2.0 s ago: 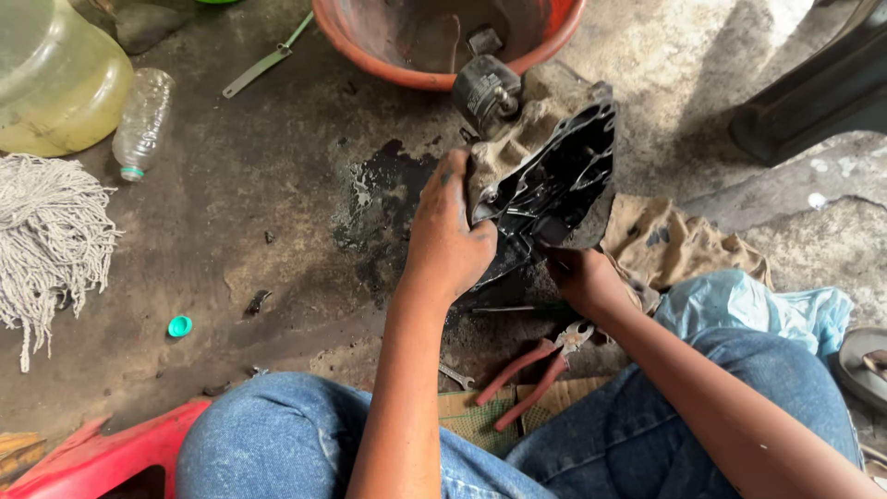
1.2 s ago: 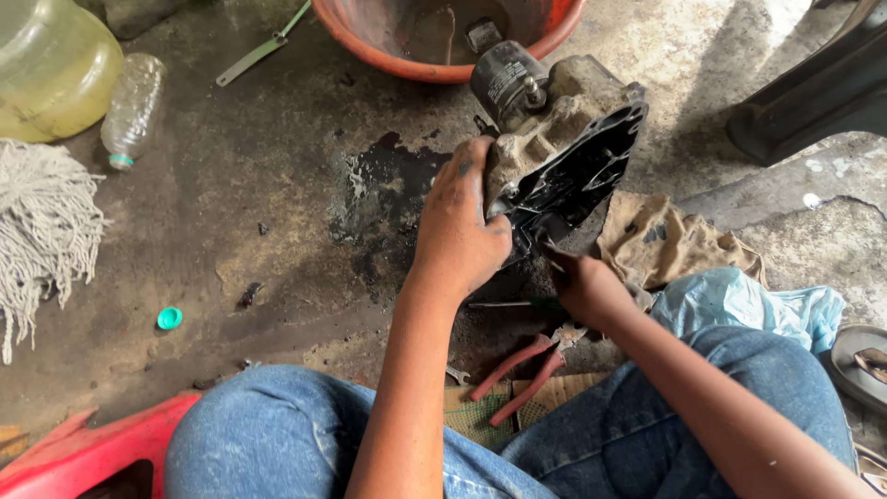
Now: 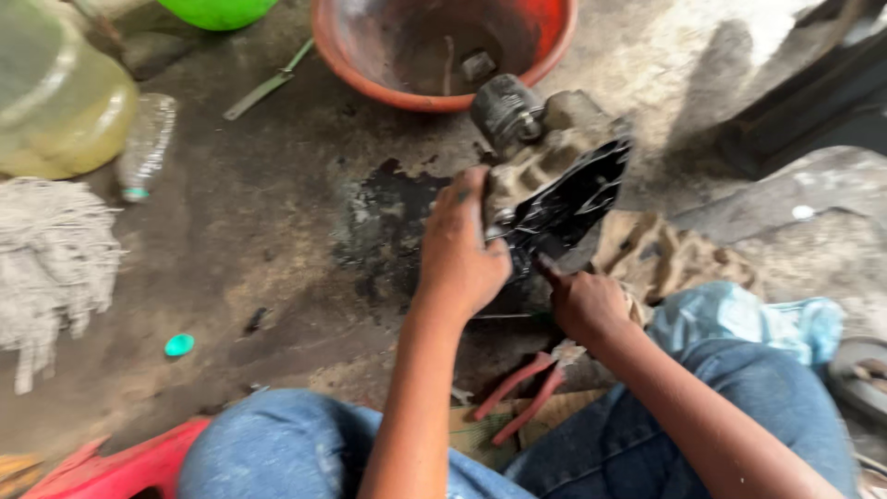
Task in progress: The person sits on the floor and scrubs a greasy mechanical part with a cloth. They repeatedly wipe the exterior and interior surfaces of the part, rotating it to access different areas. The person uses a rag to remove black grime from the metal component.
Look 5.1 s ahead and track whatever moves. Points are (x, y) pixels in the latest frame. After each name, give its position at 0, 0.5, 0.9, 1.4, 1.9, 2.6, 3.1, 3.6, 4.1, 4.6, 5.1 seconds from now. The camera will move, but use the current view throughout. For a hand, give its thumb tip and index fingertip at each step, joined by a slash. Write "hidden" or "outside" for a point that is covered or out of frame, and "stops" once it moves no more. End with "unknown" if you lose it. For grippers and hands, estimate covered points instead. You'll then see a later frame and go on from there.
greasy metal engine casing with oil filter: (550, 187) (545, 191) (532, 185) (540, 187) (542, 190) (547, 188) (539, 194) stops
stained beige rag: (665, 259) (665, 259) (665, 259) (665, 259) (653, 271) (642, 273) (654, 263) (626, 257) (668, 245) (616, 285) (634, 278)
left hand: (492, 236)/(482, 167) (483, 240)/(476, 178) (479, 233)/(464, 165) (483, 238)/(464, 163) (482, 232)/(461, 163) (487, 231)/(462, 163) (484, 228)/(468, 161) (487, 232)/(474, 163) (484, 234)/(477, 165) (485, 236)/(482, 176) (487, 230)/(477, 164)
right hand: (565, 292)/(538, 259) (545, 287)/(536, 265) (556, 298)/(540, 275) (561, 292)/(540, 268) (661, 242)/(664, 245) (640, 255)/(635, 240) (624, 284)/(633, 258) (667, 246)/(652, 244) (753, 219)/(751, 208) (629, 261)/(614, 242) (650, 230)/(657, 209)

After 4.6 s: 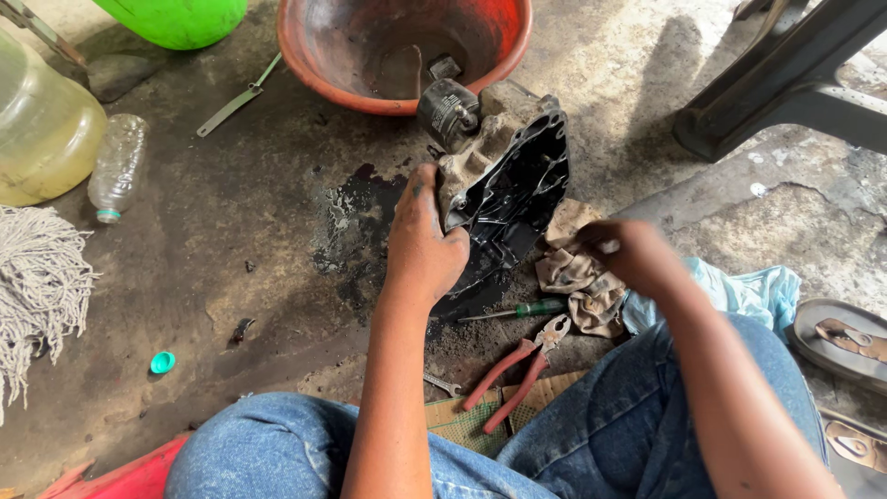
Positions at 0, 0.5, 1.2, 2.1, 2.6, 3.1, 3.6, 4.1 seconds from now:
greasy metal engine casing with oil filter: (500, 183) (498, 181) (502, 178) (508, 170) (510, 165) (517, 166) (521, 163) (519, 158)
stained beige rag: (582, 270) (596, 260) (603, 248) (549, 272) (534, 271) (538, 275) (546, 273) (537, 266)
left hand: (451, 230)/(443, 173) (452, 224)/(437, 162) (453, 225)/(449, 168) (458, 233)/(448, 169) (465, 233)/(451, 173) (468, 231)/(449, 161) (474, 226)/(457, 161) (475, 222)/(458, 158)
right hand: (593, 248)/(578, 231) (607, 215)/(611, 195) (633, 193)/(628, 201) (466, 304)/(469, 290) (470, 305)/(469, 275) (462, 307)/(456, 282) (469, 314)/(460, 291) (477, 295)/(466, 291)

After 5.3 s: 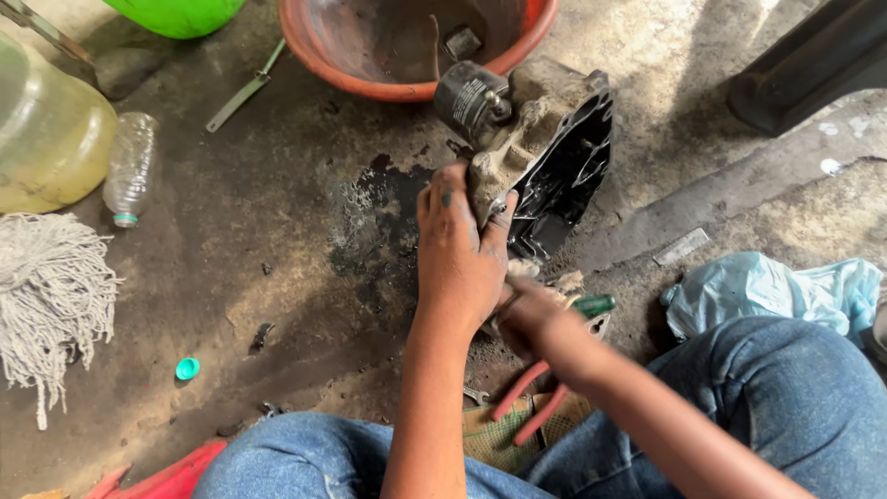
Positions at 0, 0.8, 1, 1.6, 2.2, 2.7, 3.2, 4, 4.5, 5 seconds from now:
greasy metal engine casing with oil filter: (535, 159) (530, 166) (523, 172) (514, 173) (516, 186) (514, 169) (531, 154) (544, 166) (536, 173) (546, 158)
stained beige rag: (543, 286) (657, 234) (668, 232) (663, 224) (667, 251) (595, 263) (569, 271) (570, 277) (560, 282) (564, 263)
left hand: (515, 193)/(474, 168) (505, 198)/(473, 170) (502, 196)/(465, 173) (490, 189)/(449, 165) (490, 201)/(453, 175) (486, 197)/(453, 182) (522, 200)/(468, 166) (536, 208)/(480, 170) (527, 211)/(466, 175) (536, 212)/(488, 181)
right hand: (499, 283)/(489, 288) (651, 255)/(638, 215) (645, 271)/(629, 236) (679, 250)/(672, 234) (780, 168)/(731, 166) (519, 296)/(511, 284) (514, 332)/(501, 307) (513, 323)/(498, 302) (524, 296)/(509, 298) (515, 329)/(500, 296)

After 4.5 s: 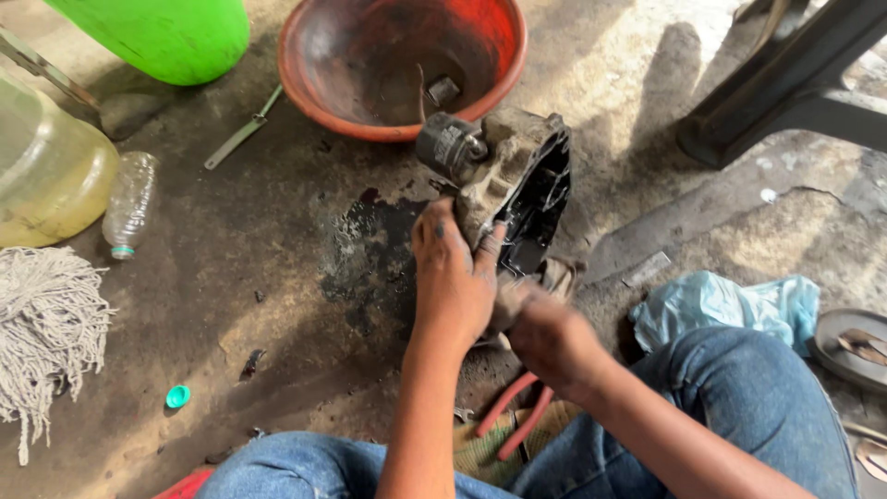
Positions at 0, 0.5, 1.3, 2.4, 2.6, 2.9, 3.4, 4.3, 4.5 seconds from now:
greasy metal engine casing with oil filter: (510, 191) (518, 178) (481, 191) (484, 208) (489, 203) (481, 203) (473, 211) (482, 236) (482, 250)
stained beige rag: (538, 291) (541, 274) (653, 236) (545, 273) (522, 277) (529, 269) (531, 272) (664, 232) (661, 234)
left hand: (503, 224)/(448, 194) (510, 225)/(467, 199) (455, 216)/(419, 195) (435, 236)/(423, 197) (442, 239)/(433, 194) (438, 239)/(421, 197) (429, 232)/(405, 196) (436, 257)/(412, 235) (438, 276)/(406, 250)
right hand: (505, 305)/(491, 307) (498, 336)/(483, 306) (742, 187)/(716, 191) (457, 320)/(460, 318) (437, 320)/(444, 316) (490, 309)/(472, 290) (501, 317)/(466, 301) (736, 200)/(724, 209) (740, 214)/(730, 220)

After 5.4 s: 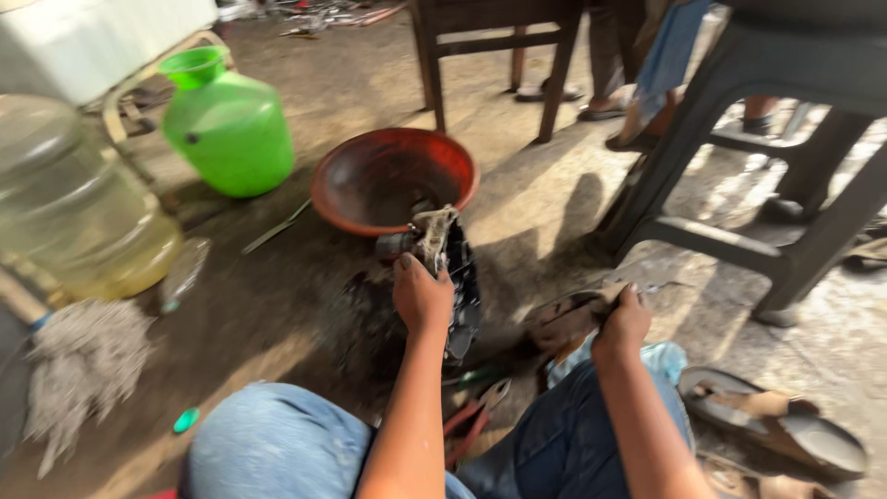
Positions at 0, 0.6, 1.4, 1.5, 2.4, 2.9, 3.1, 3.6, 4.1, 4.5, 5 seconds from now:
greasy metal engine casing with oil filter: (441, 270) (539, 281) (529, 260) (533, 257) (495, 235) (519, 244) (507, 227) (521, 228) (567, 271) (558, 275) (535, 295)
stained beige rag: (571, 319) (639, 365) (687, 450) (700, 473) (622, 436) (603, 432) (591, 420) (602, 429) (607, 417) stops
left hand: (443, 265)/(417, 263) (565, 288)/(564, 269) (545, 288)/(544, 264) (551, 275)/(548, 253) (501, 256)/(505, 224) (526, 251)/(531, 236) (515, 237)/(518, 218) (494, 211)/(483, 209) (543, 258)/(531, 250) (535, 281)/(519, 258) (497, 315)/(488, 289)
right hand: (633, 284)/(620, 282) (729, 330)/(729, 321) (799, 470)/(788, 460) outside (712, 417)/(702, 416) (684, 421)/(679, 429) (645, 419)/(646, 418) (669, 413)/(660, 421) (674, 409)/(660, 411) (590, 390)/(587, 384) (575, 368)/(577, 372)

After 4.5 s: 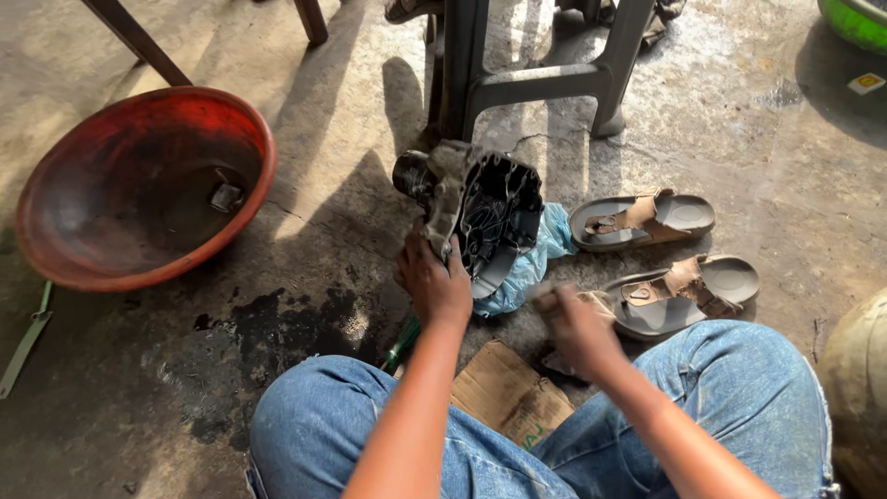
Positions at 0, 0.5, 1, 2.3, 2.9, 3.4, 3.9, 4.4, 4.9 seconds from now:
greasy metal engine casing with oil filter: (474, 219) (471, 259) (479, 257) (450, 235) (422, 259) (426, 254) (461, 234) (481, 216) (480, 221)
stained beige rag: (579, 330) (578, 328) (563, 311) (542, 187) (466, 200) (556, 215) (553, 270) (540, 263) (572, 240)
left hand: (455, 240)/(419, 222) (445, 307)/(415, 282) (458, 322)/(425, 281) (355, 289)/(360, 279) (384, 241)/(356, 246) (437, 256)/(384, 215) (474, 246)/(429, 215) (469, 231)/(425, 203) (462, 225)/(427, 202)
right hand: (558, 312)/(551, 307) (529, 296)/(530, 297) (579, 228)/(568, 223) (574, 184)/(564, 194) (473, 189)/(469, 193) (636, 215)/(614, 205) (513, 278)/(507, 283) (483, 299)/(486, 284) (636, 211)/(615, 215)

